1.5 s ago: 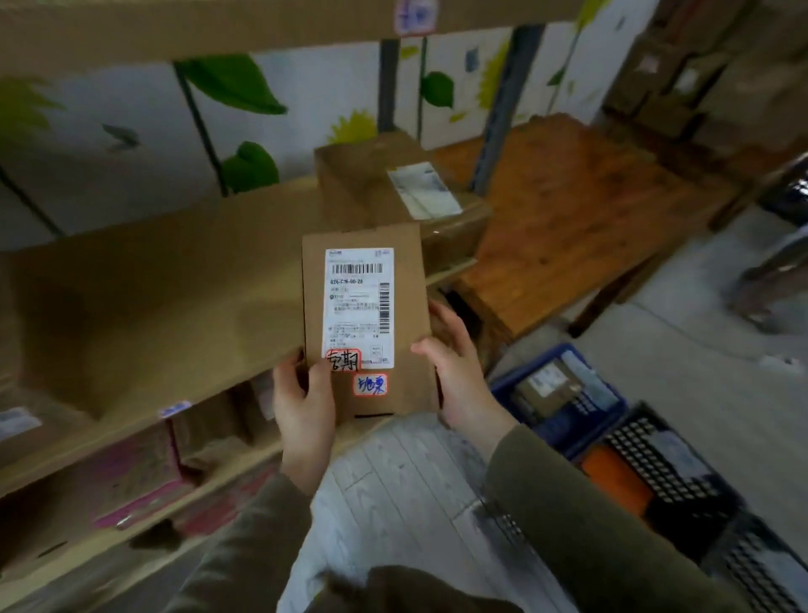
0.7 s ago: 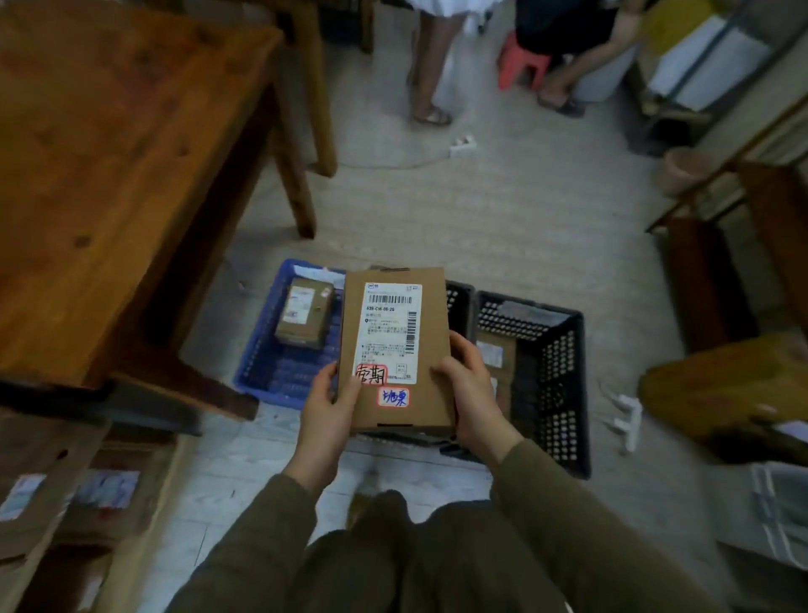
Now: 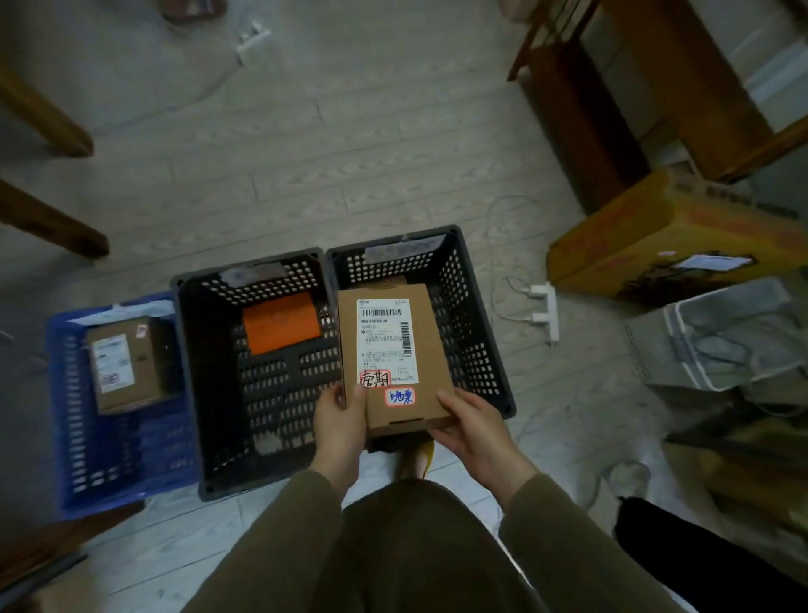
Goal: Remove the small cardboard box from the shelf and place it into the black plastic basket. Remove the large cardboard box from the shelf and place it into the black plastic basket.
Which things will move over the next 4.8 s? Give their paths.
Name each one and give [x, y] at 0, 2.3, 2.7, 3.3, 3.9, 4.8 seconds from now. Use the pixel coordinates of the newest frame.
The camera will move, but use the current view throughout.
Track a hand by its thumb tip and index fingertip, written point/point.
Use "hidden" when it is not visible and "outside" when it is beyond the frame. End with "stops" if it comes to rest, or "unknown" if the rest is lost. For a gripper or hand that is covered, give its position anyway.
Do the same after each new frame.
small flat cardboard box with blue-lettered sticker: [394, 356] hidden [438, 353] [438, 353] hidden hidden

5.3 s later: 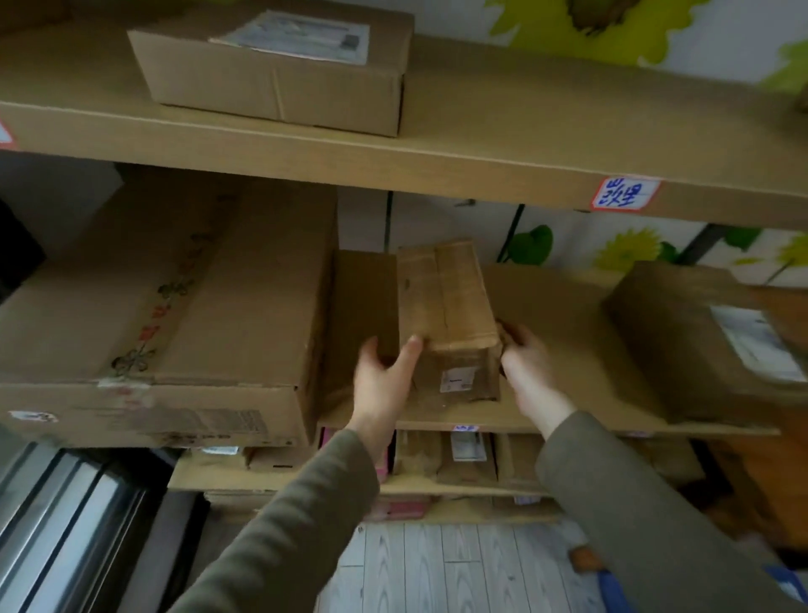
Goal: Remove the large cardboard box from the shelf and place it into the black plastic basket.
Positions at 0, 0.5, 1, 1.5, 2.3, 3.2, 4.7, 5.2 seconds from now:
small taped brown cardboard box: [447, 322] [461, 319] [462, 322] [507, 329] [510, 340] stops
large printed cardboard box: [170, 310] [170, 310] [170, 310] [170, 310] [170, 310] [199, 321] [198, 373] [147, 378]
left hand: [415, 334]/[381, 329] [490, 344]/[417, 315] [439, 342]/[392, 317] [477, 336]/[462, 322] [257, 326]/[243, 296] outside outside outside
right hand: [496, 324]/[494, 320] [526, 343]/[493, 341] [526, 349]/[516, 334] [548, 339]/[524, 348] [359, 307]/[359, 293] [297, 350]/[313, 320] [204, 309]/[254, 303] [283, 348]/[240, 354]

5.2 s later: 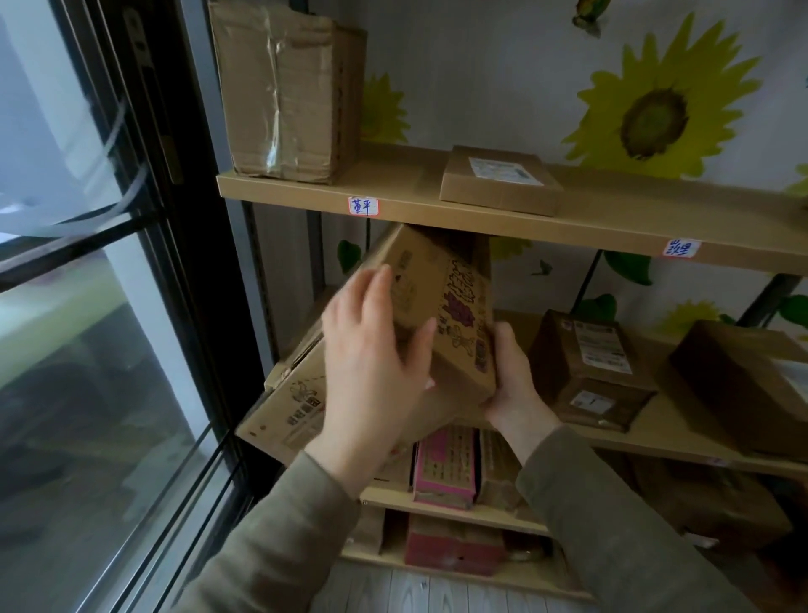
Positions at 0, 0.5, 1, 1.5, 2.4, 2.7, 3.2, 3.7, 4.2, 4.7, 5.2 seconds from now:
large printed cardboard box: [391, 341] [389, 361] [406, 374] [392, 415] outside outside outside outside outside outside outside
left hand: [425, 319]/[380, 268] [471, 457]/[480, 400] [323, 364]/[292, 372] [286, 398]/[275, 408] outside outside outside outside outside outside outside
right hand: [483, 323]/[455, 326] [497, 387]/[477, 398] [503, 399]/[477, 410] [484, 469]/[478, 466] unknown

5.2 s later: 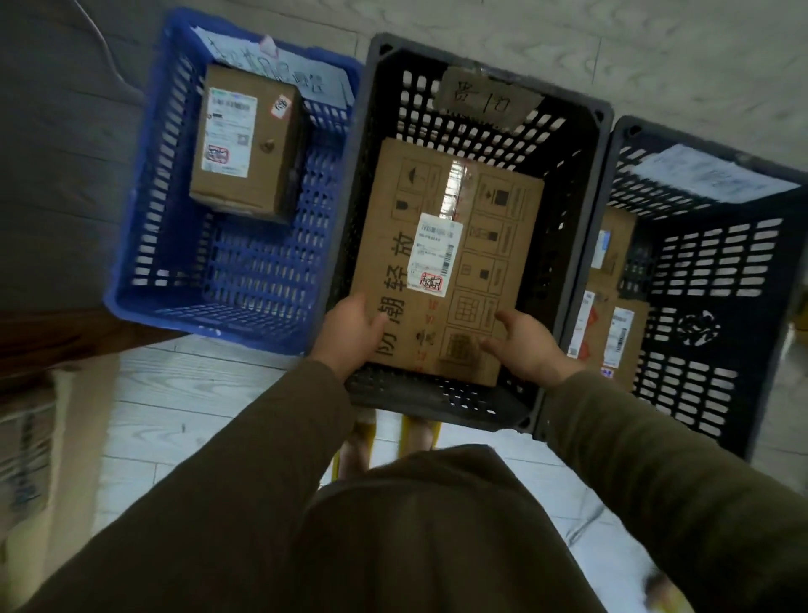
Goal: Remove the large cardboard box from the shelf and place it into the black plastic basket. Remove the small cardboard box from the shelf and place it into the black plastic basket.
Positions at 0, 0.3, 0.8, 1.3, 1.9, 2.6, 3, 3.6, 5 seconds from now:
large printed cardboard box: [444, 263] [434, 278] stops
left hand: [385, 311]/[376, 299] [278, 301]/[242, 267] unknown
right hand: [478, 334]/[482, 313] [430, 280]/[452, 237] unknown

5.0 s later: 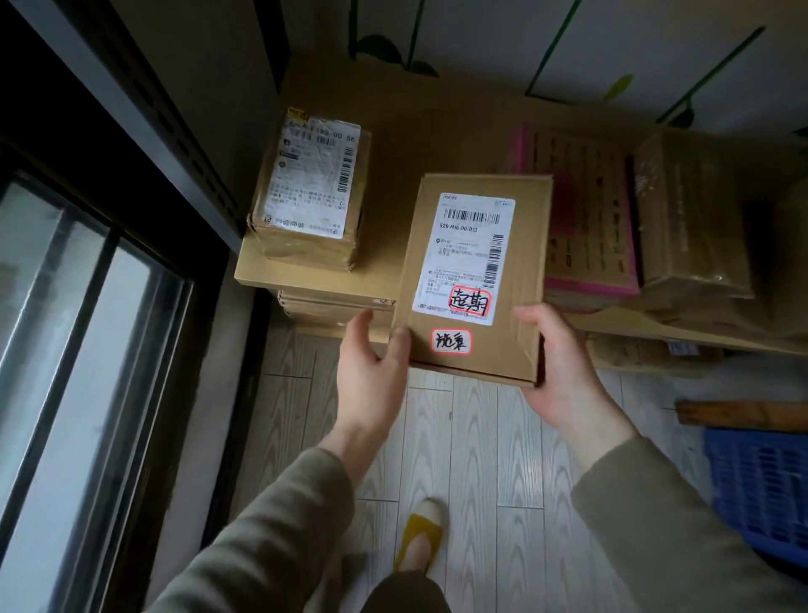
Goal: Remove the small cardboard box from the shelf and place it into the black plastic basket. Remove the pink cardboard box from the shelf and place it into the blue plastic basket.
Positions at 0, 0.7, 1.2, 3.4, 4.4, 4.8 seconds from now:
small flat cardboard box with black-lettered sticker: [475, 278] [621, 346] outside outside outside outside
left hand: [401, 324]/[380, 302] [524, 400]/[543, 380] outside outside outside outside
right hand: [507, 311]/[492, 296] [682, 397]/[682, 363] outside outside outside outside

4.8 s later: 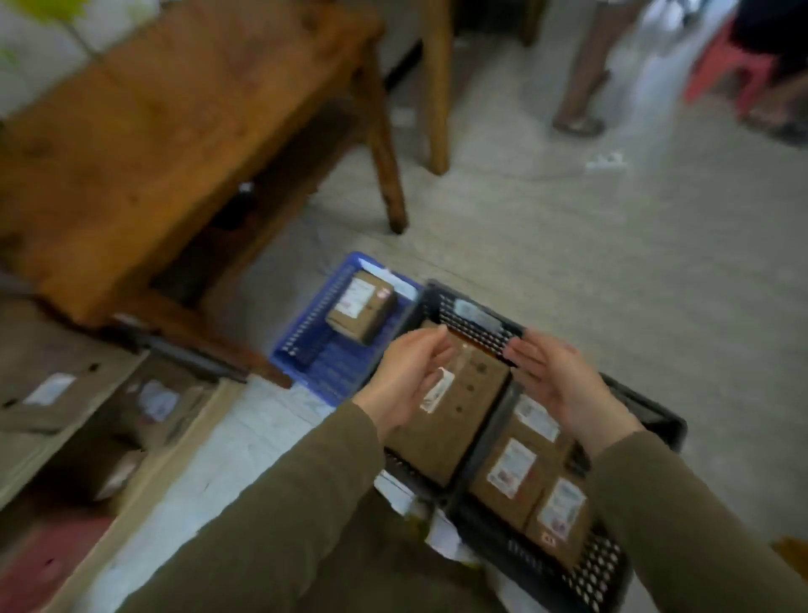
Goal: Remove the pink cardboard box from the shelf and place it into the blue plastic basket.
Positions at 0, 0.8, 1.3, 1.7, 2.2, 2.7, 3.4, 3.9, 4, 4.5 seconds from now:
left hand: [449, 333]/[461, 336] outside outside outside outside outside outside outside outside outside
right hand: [524, 332]/[515, 336] outside outside outside outside outside outside outside outside outside/[21, 578]

